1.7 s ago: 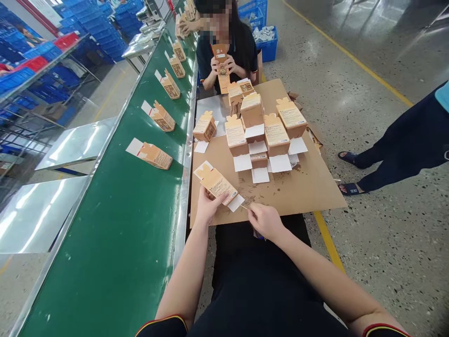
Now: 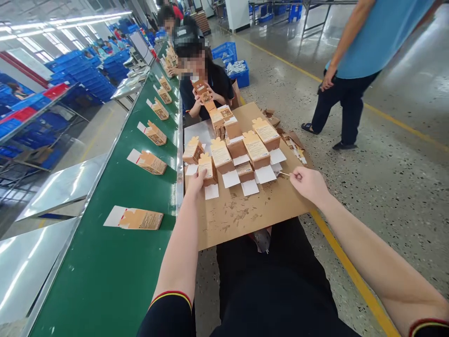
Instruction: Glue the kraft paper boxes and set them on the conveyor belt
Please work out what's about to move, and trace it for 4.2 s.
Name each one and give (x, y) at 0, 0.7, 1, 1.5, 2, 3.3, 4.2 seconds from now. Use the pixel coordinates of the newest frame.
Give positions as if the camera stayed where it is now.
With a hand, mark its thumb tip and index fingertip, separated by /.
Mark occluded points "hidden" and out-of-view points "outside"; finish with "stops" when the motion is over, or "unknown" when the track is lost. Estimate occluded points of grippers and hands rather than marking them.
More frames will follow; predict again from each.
thin glue stick: (285, 174) (283, 181) (238, 227) (262, 210) (270, 210) (305, 186) (309, 169)
kraft paper box: (206, 168) (205, 202) (210, 202) (221, 212) (177, 219) (164, 168) (164, 168)
kraft paper box: (192, 150) (192, 150) (192, 150) (192, 150) (192, 150) (189, 164) (211, 202)
left hand: (206, 169)/(202, 170) (216, 211)/(203, 201) (222, 210)/(205, 206) (233, 221)/(216, 212) (199, 221)/(182, 219) (191, 169)/(191, 170) (221, 212)/(214, 205)
right hand: (291, 176)/(298, 182) (287, 186)/(292, 195) (245, 229)/(249, 238) (269, 214)/(275, 224) (276, 213)/(282, 224) (309, 191)/(315, 202) (313, 173)/(320, 185)

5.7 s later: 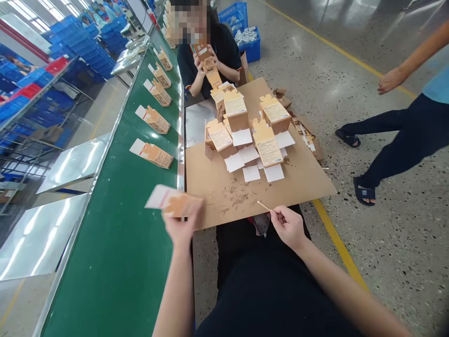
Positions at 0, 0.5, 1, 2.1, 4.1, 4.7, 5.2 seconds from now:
thin glue stick: (264, 206) (272, 203) (323, 205) (282, 158) (267, 199) (292, 192) (296, 194)
kraft paper box: (179, 203) (137, 146) stops
kraft paper box: (267, 145) (267, 145) (267, 145) (204, 202) (137, 214) (135, 195) (135, 195)
left hand: (198, 207)/(174, 205) (161, 232)/(133, 241) (263, 171)/(247, 171) (214, 217)/(210, 202) (162, 214)/(136, 217) (159, 215)/(137, 220) (197, 124)/(192, 129)
right hand: (272, 210)/(275, 221) (282, 207)/(284, 219) (333, 212)/(328, 221) (288, 158)/(291, 162) (274, 202)/(280, 212) (297, 196)/(302, 206) (305, 199)/(306, 211)

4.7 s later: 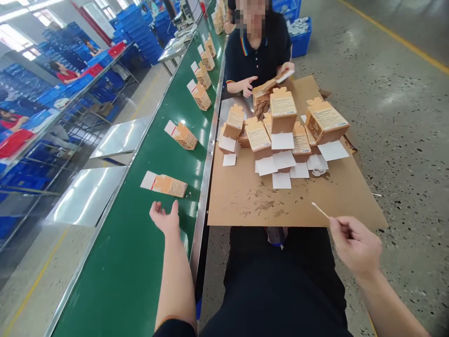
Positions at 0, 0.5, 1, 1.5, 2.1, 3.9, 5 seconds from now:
thin glue stick: (321, 211) (328, 215) (338, 186) (323, 171) (261, 211) (306, 213) (262, 215)
kraft paper box: (234, 122) (232, 124) (206, 151) (228, 188) (230, 189) (182, 161) (182, 161)
kraft paper box: hidden hidden hidden hidden hidden (221, 133) (234, 186)
left hand: (179, 200)/(161, 200) (230, 120)/(223, 124) (208, 164)/(209, 150) (238, 198)/(230, 186) (243, 202)/(229, 188) (215, 129)/(212, 133) (241, 197)/(229, 190)
right hand: (329, 217)/(330, 229) (339, 223)/(336, 236) (345, 193)/(351, 208) (324, 167)/(335, 180) (267, 214)/(270, 225) (315, 218)/(316, 232) (270, 218)/(274, 230)

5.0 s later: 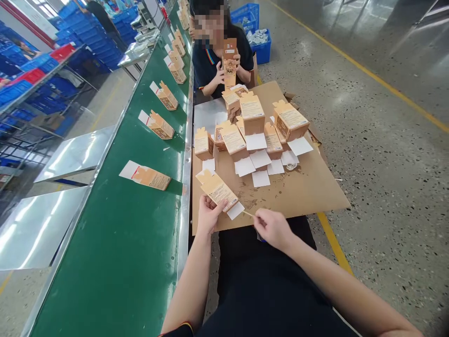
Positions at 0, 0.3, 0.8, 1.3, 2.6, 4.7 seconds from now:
thin glue stick: (248, 214) (245, 214) (268, 207) (270, 208) (302, 185) (270, 209)
kraft paper box: (217, 190) (217, 193) (229, 204) (156, 208) (164, 128) (164, 128)
kraft paper box: hidden hidden (205, 130) (205, 130) hidden (193, 203)
left hand: (226, 200)/(214, 195) (227, 202)/(214, 193) (236, 215)/(217, 205) (180, 205)/(154, 205) unknown
right hand: (256, 216)/(261, 227) (252, 216)/(255, 224) (276, 212)/(280, 223) (277, 211)/(282, 223) (308, 189)/(314, 200) (277, 213)/(283, 226)

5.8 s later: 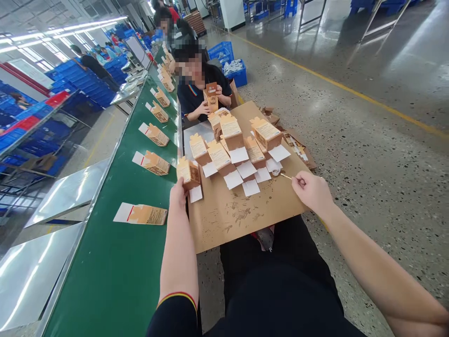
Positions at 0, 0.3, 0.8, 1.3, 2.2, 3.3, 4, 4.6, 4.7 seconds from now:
thin glue stick: (286, 176) (277, 171) (249, 216) (251, 209) (273, 202) (294, 183) (283, 171) (246, 214) (247, 211)
kraft paper box: (182, 197) (178, 208) (206, 206) (214, 208) (134, 241) (140, 176) stops
kraft paper box: hidden hidden (194, 171) (194, 171) (194, 171) (197, 202) (199, 211) (210, 205) (211, 206)
right hand: (292, 181)/(300, 188) (283, 171)/(286, 175) (257, 217)/(262, 225) (258, 212)/(262, 220) (278, 205)/(285, 215) (300, 186)/(307, 196) (288, 171)/(296, 176) (253, 217)/(258, 224) (255, 213)/(260, 221)

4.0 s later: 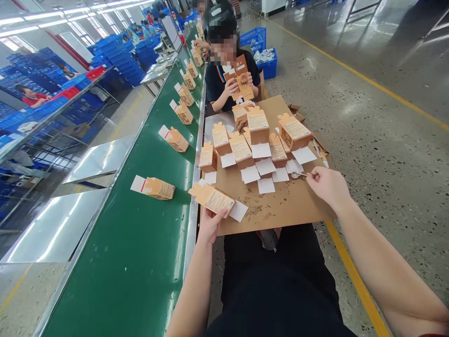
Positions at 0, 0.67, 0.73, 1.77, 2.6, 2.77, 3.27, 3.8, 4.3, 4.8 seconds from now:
thin glue stick: (302, 175) (255, 211) (256, 208) (289, 203) (314, 201) (320, 203) (300, 174) (292, 185) (252, 223) (270, 211)
kraft paper box: (213, 198) (224, 195) (225, 196) (168, 212) (162, 199) stops
kraft paper box: (208, 156) (208, 156) (208, 156) (208, 156) (208, 157) (209, 161) (199, 217) (221, 198) (221, 199) (229, 211)
left hand: (226, 207)/(217, 195) (238, 207)/(223, 196) (239, 208)/(223, 196) (191, 216)/(170, 212) (204, 158)/(203, 161) (209, 168)/(205, 169) (202, 227)/(199, 213) (224, 207)/(219, 200) (227, 208)/(220, 201) (236, 223)/(222, 209)
right hand: (307, 175)/(314, 183) (261, 215)/(265, 222) (263, 212)/(268, 220) (294, 206)/(300, 218) (321, 205)/(324, 219) (326, 208)/(329, 221) (306, 176)/(314, 183) (296, 189)/(301, 197) (258, 224)/(261, 234) (277, 215)/(283, 226)

